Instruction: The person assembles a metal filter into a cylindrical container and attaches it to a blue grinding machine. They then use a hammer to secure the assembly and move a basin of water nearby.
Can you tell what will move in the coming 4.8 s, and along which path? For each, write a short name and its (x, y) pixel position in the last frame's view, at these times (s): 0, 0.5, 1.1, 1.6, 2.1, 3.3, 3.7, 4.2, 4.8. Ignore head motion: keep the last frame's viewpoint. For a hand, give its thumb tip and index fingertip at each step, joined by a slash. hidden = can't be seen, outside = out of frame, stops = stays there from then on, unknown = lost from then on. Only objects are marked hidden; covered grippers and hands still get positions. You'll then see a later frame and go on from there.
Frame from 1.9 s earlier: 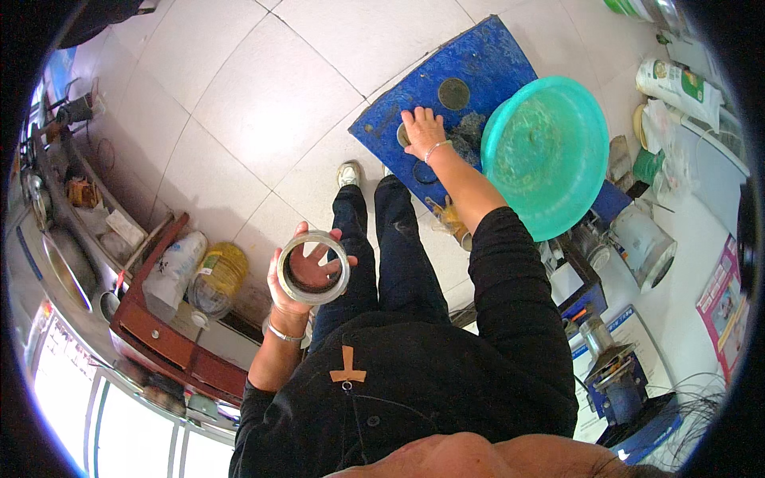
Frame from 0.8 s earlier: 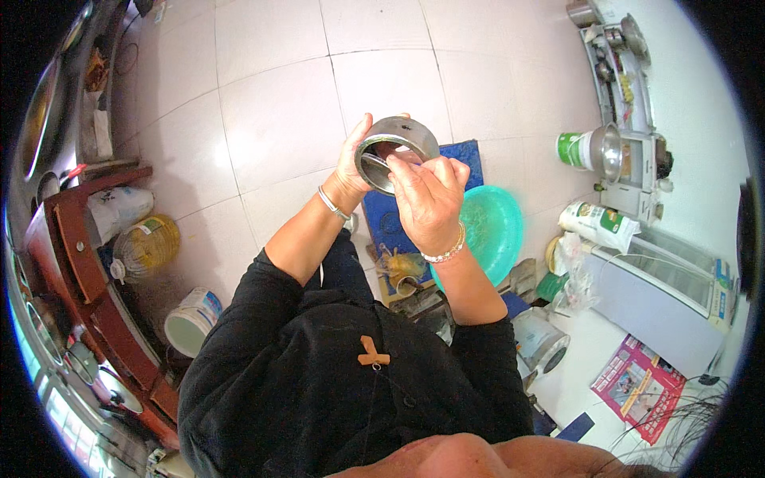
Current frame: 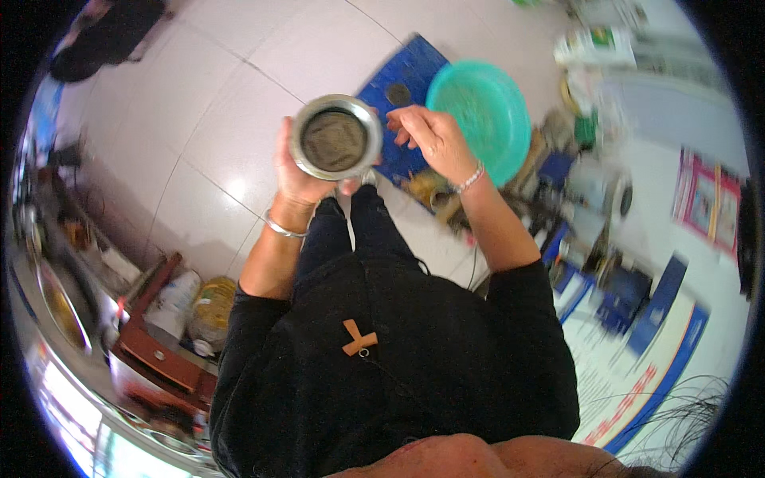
steel cylindrical collar: (336, 137) (379, 183) (401, 178) (397, 178) (413, 189) (412, 204) (373, 193) (358, 192) (341, 179)
metal disc with square pattern: (333, 140) (377, 184) (400, 178) (396, 178) (413, 189) (412, 206) (371, 192) (357, 191) (340, 179)
small dark-handled brush: hidden (436, 201) (431, 197) (454, 206) (419, 200) (428, 204) (444, 208) (438, 203) hidden
left hand: (289, 116)/(352, 105) (359, 153)/(395, 167) (387, 147)/(414, 165) (382, 147)/(408, 160) (409, 157)/(426, 172) (410, 171)/(422, 184) (361, 159)/(384, 174) (337, 166)/(368, 164) (319, 163)/(338, 155)
right hand: (408, 116)/(399, 124) (442, 201)/(443, 202) (431, 204)/(429, 206) (461, 214)/(458, 214) (435, 214)/(437, 215) (447, 215)/(438, 217) (451, 217)/(448, 219) (405, 173)/(406, 177) (395, 162)/(399, 162)

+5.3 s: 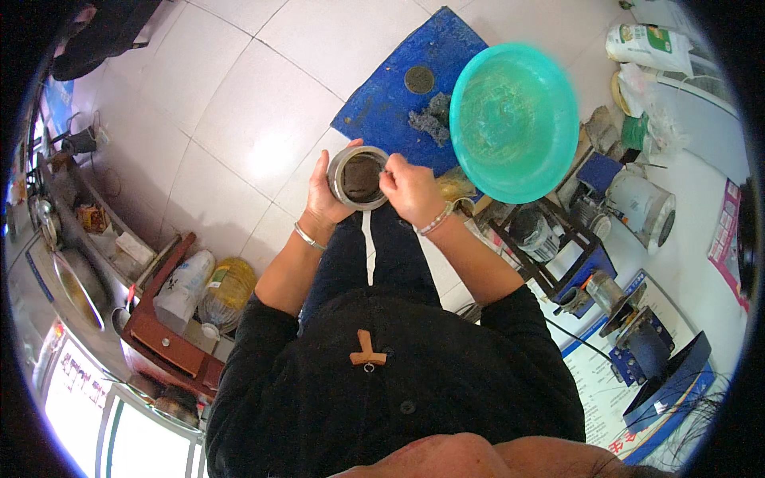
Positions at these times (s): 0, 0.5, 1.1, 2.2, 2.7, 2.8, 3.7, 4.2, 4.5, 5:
steel cylindrical collar: (361, 178) (320, 217) (311, 225) (328, 163) (330, 248) (334, 276) (374, 208) (379, 219) (369, 211) (347, 210)
metal disc with square pattern: (361, 178) (318, 218) (310, 225) hidden hidden hidden hidden hidden hidden hidden
perforated metal disc: (418, 79) (418, 79) (416, 88) (217, 436) outside outside (382, 231) (393, 227) (383, 217) (357, 215)
small dark-handled brush: (461, 210) (461, 210) (461, 210) (461, 210) (461, 210) (461, 210) (461, 210) (445, 184) (435, 169) (432, 163)
small metal grease cup: (464, 208) (464, 208) (464, 208) (464, 208) (464, 208) (464, 208) (464, 208) (449, 201) (430, 167) (432, 160)
crumpled yellowish plastic bag: (453, 185) (453, 185) (453, 185) (453, 185) (453, 185) (453, 185) (453, 185) (438, 186) (413, 152) (417, 140)
left hand: (325, 149)/(363, 143) (283, 192)/(319, 180) (272, 208)/(306, 190) (188, 114)/(303, 40) unknown
right hand: (383, 172)/(395, 172) (407, 91)/(427, 79) (407, 86)/(422, 80) (294, 359)/(224, 382) unknown

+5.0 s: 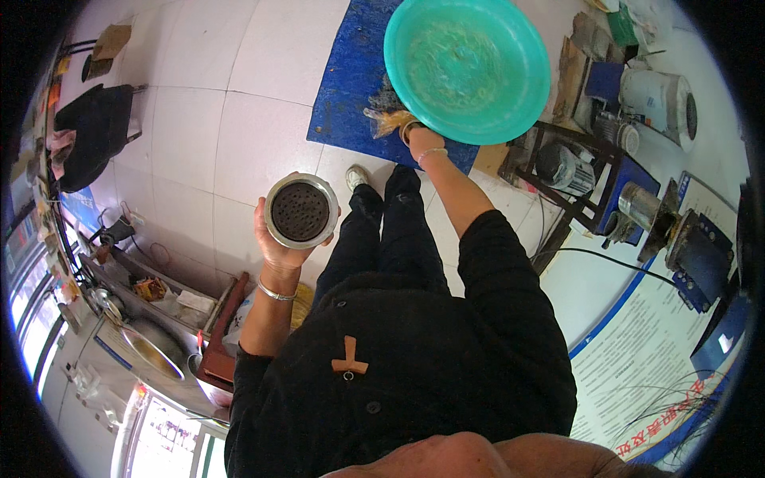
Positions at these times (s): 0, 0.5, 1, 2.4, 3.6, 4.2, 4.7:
steel cylindrical collar: (301, 210) (315, 191) (334, 200) (328, 195) (294, 233) (313, 228) (390, 244)
perforated metal disc: (300, 212) (319, 190) (340, 199) (332, 194) (294, 233) (313, 228) (390, 244)
small dark-handled brush: (412, 135) (364, 187) (333, 221) (329, 231) (435, 156) (422, 135) (422, 135)
left hand: (260, 198)/(305, 175) (274, 174)/(316, 161) (298, 171)/(344, 171) (278, 158)/(337, 147) (257, 211)/(298, 197) (282, 207)/(327, 203) (366, 230)/(410, 220)
right hand: (414, 138)/(415, 142) (401, 197)/(403, 187) (365, 224)/(377, 216) (358, 228)/(377, 221) (442, 164)/(444, 170) (439, 162)/(436, 170) (620, 221)/(611, 200)

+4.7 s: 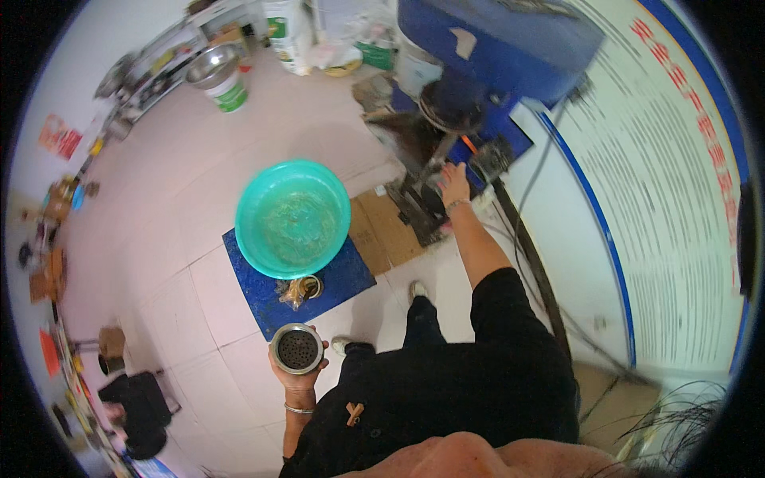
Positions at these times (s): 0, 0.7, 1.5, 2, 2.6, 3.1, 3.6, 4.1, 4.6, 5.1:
steel cylindrical collar: (296, 349) (397, 297) (418, 254) (399, 226) (368, 224) (354, 223) (367, 186) (384, 166) stops
perforated metal disc: (296, 349) (397, 298) (418, 254) (399, 226) (368, 224) (354, 223) (366, 184) hidden hidden hidden
left hand: (271, 349)/(298, 329) (363, 297)/(386, 276) (432, 259)/(413, 240) (400, 226)/(400, 213) (354, 216)/(375, 210) (340, 216)/(358, 211) (346, 180)/(373, 172) (364, 155)/(389, 148) stops
right hand: (460, 164)/(447, 165) (433, 151)/(426, 159) (443, 160)/(441, 161) (411, 162)/(398, 155) (387, 174)/(387, 156) (381, 163)/(385, 152) (396, 180)/(396, 163) (395, 178)/(405, 151) (389, 176)/(395, 147) (389, 175)/(396, 148)

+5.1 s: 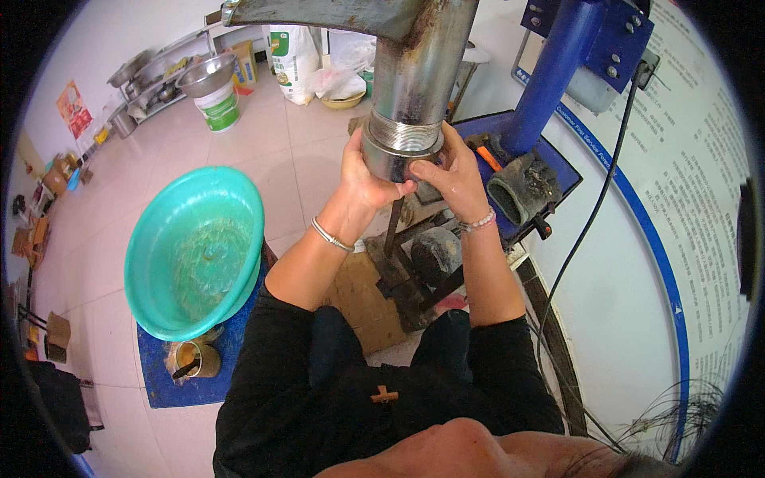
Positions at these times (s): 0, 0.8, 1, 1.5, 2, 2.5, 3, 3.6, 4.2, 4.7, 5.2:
left hand: (362, 124)/(405, 123) (367, 112)/(416, 113) (364, 120)/(401, 115) (343, 115)/(373, 99) (352, 129)/(367, 106) (356, 122)/(373, 103) (342, 113)/(374, 95) (331, 103)/(360, 95) (328, 109)/(352, 88) (320, 98)/(351, 85) (336, 107)/(368, 88)
right hand: (412, 164)/(430, 117) (414, 164)/(438, 120) (416, 160)/(424, 118) (471, 117)/(447, 112) (454, 108)/(416, 105) (466, 118)/(432, 109) (452, 126)/(431, 114) (456, 103)/(417, 97) (453, 109)/(418, 101) (444, 153)/(428, 132) (462, 167)/(453, 143)

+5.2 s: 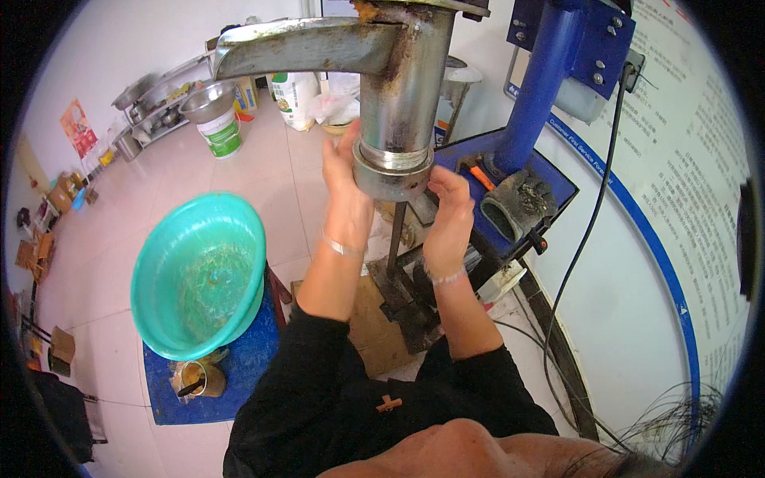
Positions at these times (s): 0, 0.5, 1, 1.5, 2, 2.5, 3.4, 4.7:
steel cylindrical collar: (392, 176) (387, 175) (392, 175) (390, 175) (400, 171) (391, 171) (379, 171) (374, 169)
left hand: (327, 135)/(356, 115) (323, 148)/(346, 122) (331, 151)/(344, 126) (326, 148)/(353, 121) (341, 145)/(348, 117) (331, 132)/(327, 108) (299, 132)/(286, 115) (335, 139)/(354, 133)
right hand: (449, 189)/(440, 165) (441, 168)/(423, 150) (440, 141)/(407, 131) (448, 144)/(418, 135) (440, 151)/(419, 136) (438, 166)/(422, 149) (453, 158)/(419, 140) (418, 210)/(445, 171)

